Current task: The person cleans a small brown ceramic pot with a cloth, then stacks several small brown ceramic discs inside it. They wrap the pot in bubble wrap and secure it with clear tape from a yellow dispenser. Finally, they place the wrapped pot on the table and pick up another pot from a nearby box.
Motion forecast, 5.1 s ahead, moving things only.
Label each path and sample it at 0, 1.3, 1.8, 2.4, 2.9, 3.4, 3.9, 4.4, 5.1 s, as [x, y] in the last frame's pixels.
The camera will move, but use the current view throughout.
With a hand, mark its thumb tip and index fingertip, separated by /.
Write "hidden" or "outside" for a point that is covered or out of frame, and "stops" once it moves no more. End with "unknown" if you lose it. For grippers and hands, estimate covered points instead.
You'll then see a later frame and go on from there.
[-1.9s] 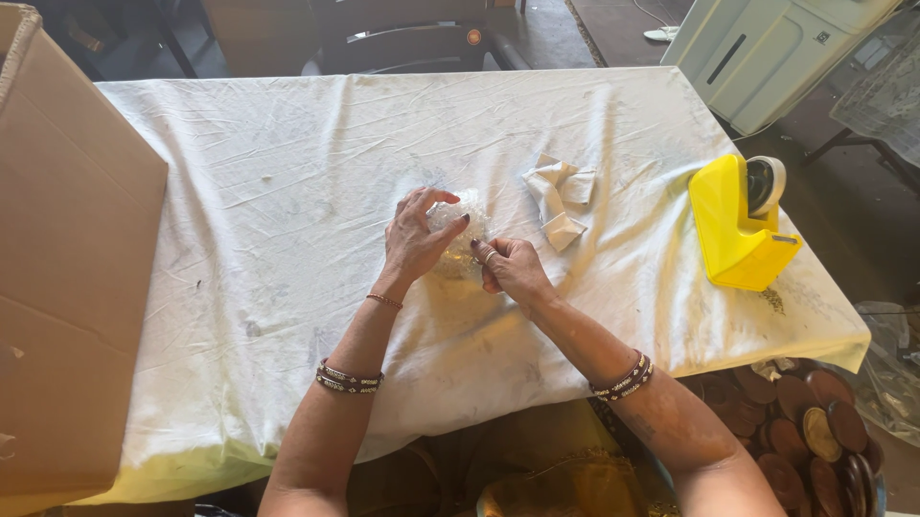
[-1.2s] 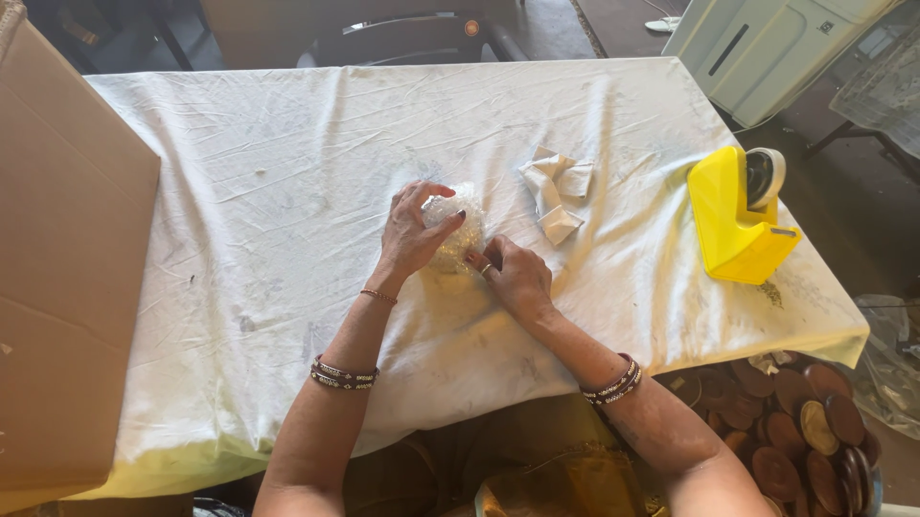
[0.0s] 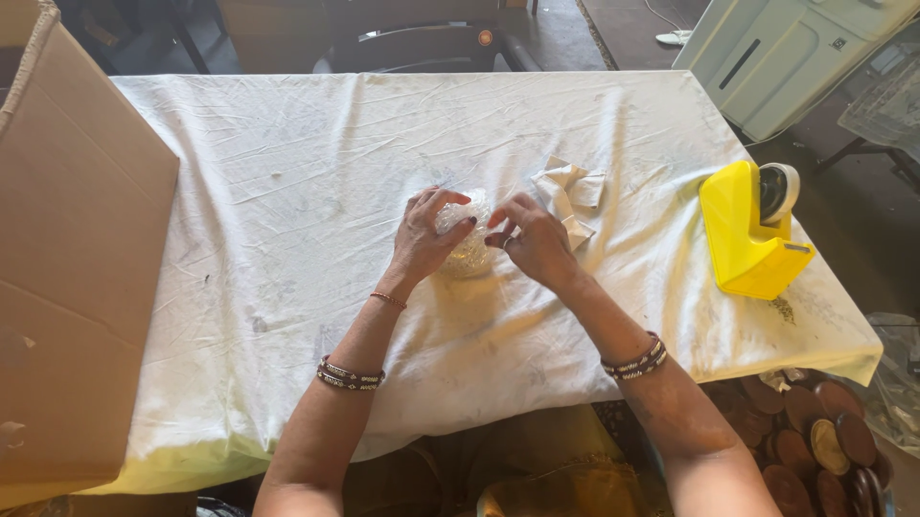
left hand: [473, 222]/[464, 202] [481, 241]/[466, 207] [484, 243]/[464, 205] [489, 244]/[471, 207] [486, 244]/[470, 208] stops
right hand: [488, 237]/[491, 226] [489, 233]/[491, 224] [498, 238]/[503, 234] [813, 227]/[821, 247] [815, 213]/[818, 215] [815, 276]/[808, 281] [795, 280]/[784, 290] [791, 282]/[779, 295] [712, 268]/[707, 271]

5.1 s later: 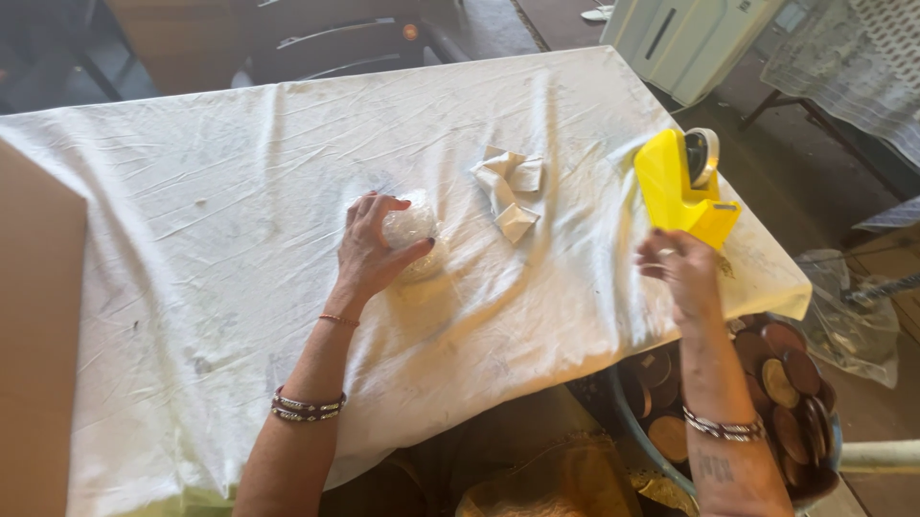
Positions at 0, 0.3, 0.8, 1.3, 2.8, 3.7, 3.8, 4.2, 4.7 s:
left hand: [427, 244]/[404, 209] [424, 247]/[401, 210] [426, 251]/[401, 211] [425, 252]/[401, 212] [430, 243]/[397, 211] [451, 279]/[401, 209] [447, 271]/[400, 209] [428, 267]/[408, 213] [428, 271]/[409, 214]
right hand: [652, 236]/[648, 240] [478, 214]/[474, 216] [427, 237]/[429, 252] [436, 228]/[441, 246] [431, 247]/[445, 248] [432, 235]/[447, 240] [427, 241]/[442, 239] [429, 245]/[445, 242] [422, 255]/[436, 242]

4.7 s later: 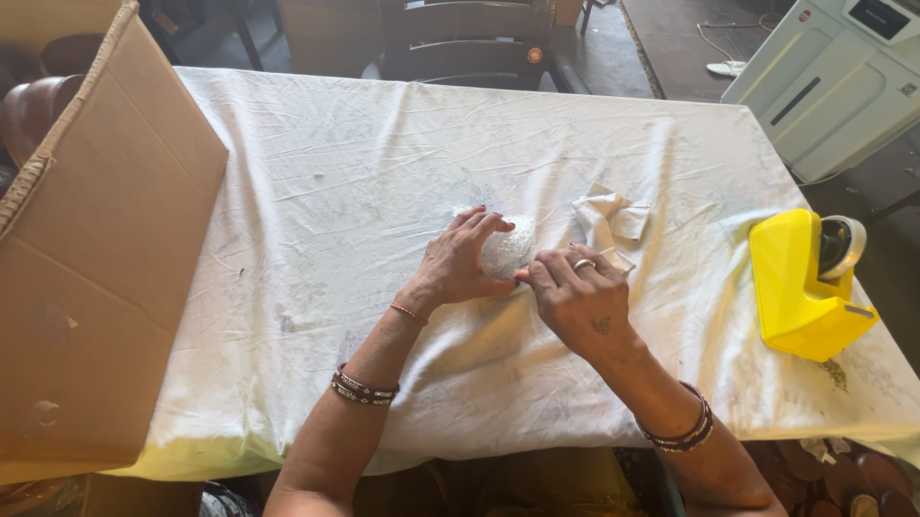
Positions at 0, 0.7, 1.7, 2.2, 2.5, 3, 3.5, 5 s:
bubble-wrapped ceramic pot: [500, 250] [500, 250] [500, 248] [502, 248] [499, 247] [497, 247] [490, 249] [514, 232]
left hand: [513, 287]/[509, 228] [517, 287]/[510, 227] [518, 289]/[507, 227] [518, 288]/[509, 227] [522, 287]/[505, 225] [507, 268]/[500, 199] [470, 214]/[472, 197] [539, 275]/[502, 203]
right hand: [518, 270]/[535, 262] [505, 305]/[520, 288] [526, 264]/[525, 256] [529, 255]/[530, 249] [536, 225]/[539, 223] [518, 255]/[514, 243] [484, 299]/[515, 211] [521, 248]/[534, 204]

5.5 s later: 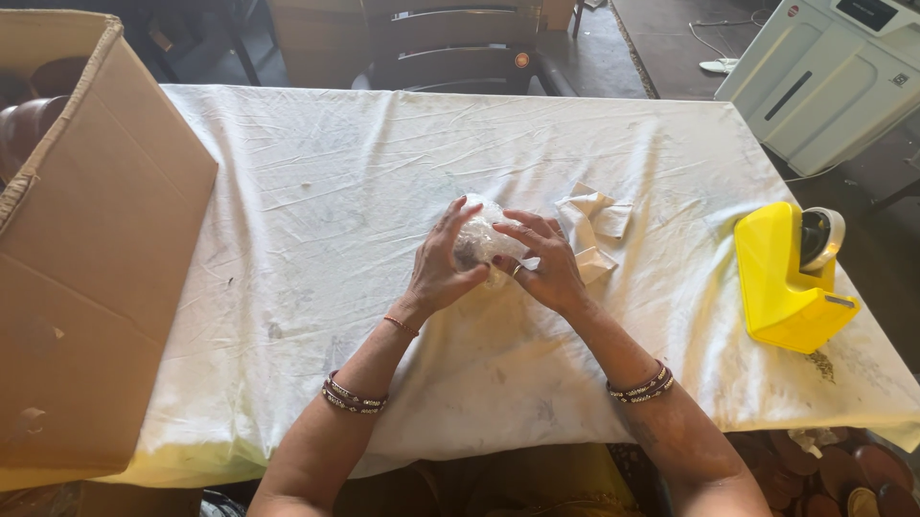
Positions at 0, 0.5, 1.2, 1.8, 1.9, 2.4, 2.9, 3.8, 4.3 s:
left hand: [482, 265]/[477, 203] [505, 270]/[470, 201] [495, 262]/[486, 217] [495, 260]/[488, 223] stops
right hand: [494, 263]/[494, 224] [495, 263]/[495, 235] [498, 247]/[495, 233] [535, 232]/[542, 206] [588, 226]/[587, 213] [872, 278]/[867, 278] [844, 285]/[848, 294] [874, 337]/[870, 344] [832, 334]/[828, 349]

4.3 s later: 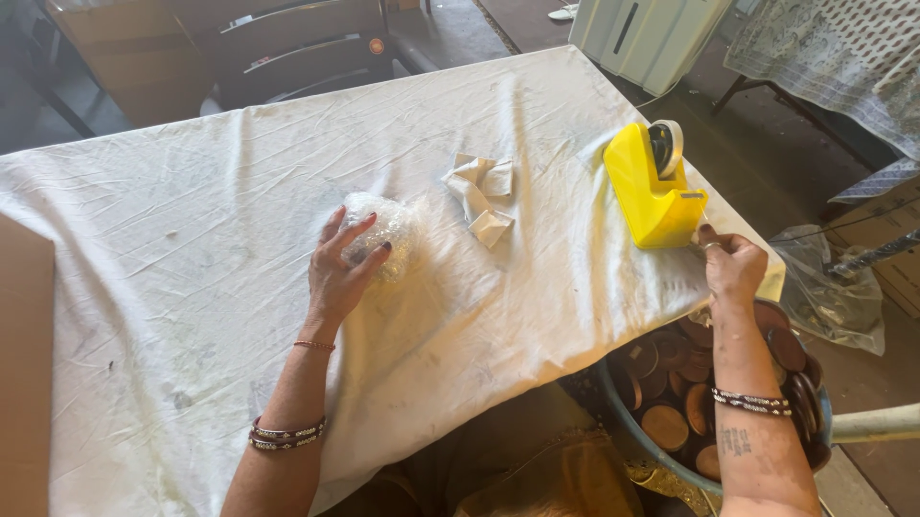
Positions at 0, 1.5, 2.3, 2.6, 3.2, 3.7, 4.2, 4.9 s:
bubble-wrapped ceramic pot: [377, 236] [371, 234] [375, 234] [380, 234] [385, 232] [385, 231] [376, 232] [309, 212]
left hand: [388, 250]/[373, 218] [397, 252]/[374, 213] [388, 260]/[383, 216] [366, 229]/[376, 214] [371, 233]/[370, 213] [375, 235]/[371, 213] [410, 276]/[393, 210] [243, 227]/[300, 197]
right hand: [701, 226]/[702, 239] [380, 236]/[398, 252] [384, 238]/[407, 252] [381, 238]/[408, 255] [393, 250]/[420, 278] [417, 251]/[429, 269] [433, 232]/[437, 258] [426, 238]/[430, 258]

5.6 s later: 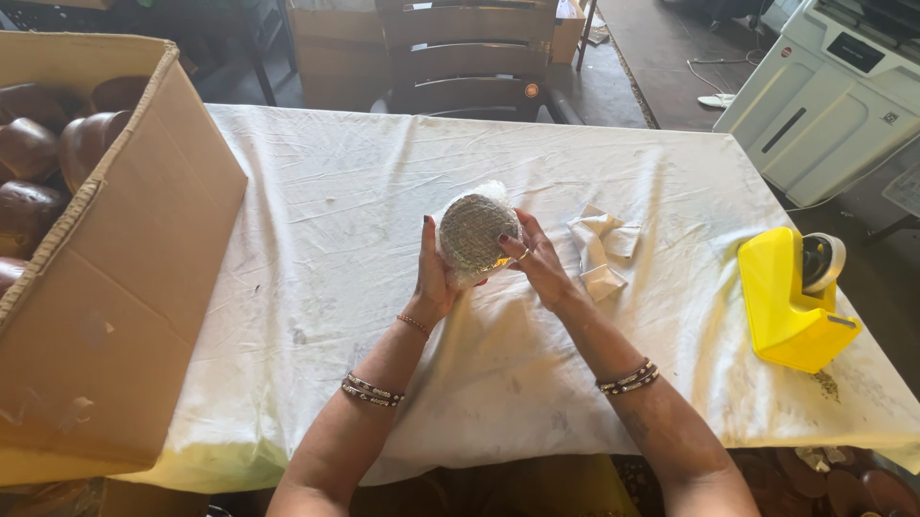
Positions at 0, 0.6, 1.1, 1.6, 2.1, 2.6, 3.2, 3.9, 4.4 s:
bubble-wrapped ceramic pot: [479, 234] [486, 245] [444, 205] [396, 130] [400, 113] [401, 112] [377, 112] [380, 111] [370, 117]
left hand: [424, 220]/[474, 222] [480, 250]/[438, 220] [434, 203]/[401, 206] [386, 122]/[350, 148] [391, 115]/[353, 132] [424, 132]/[396, 107] [397, 134]/[376, 105] [393, 152]/[336, 128] [424, 249]/[400, 215]
right hand: [500, 241]/[507, 209] [509, 246]/[511, 225] [486, 260]/[493, 246] [483, 274]/[491, 275] [480, 273]/[489, 274] [484, 272]/[491, 272] [485, 268]/[493, 268] [490, 262]/[497, 265] [506, 257]/[510, 259]

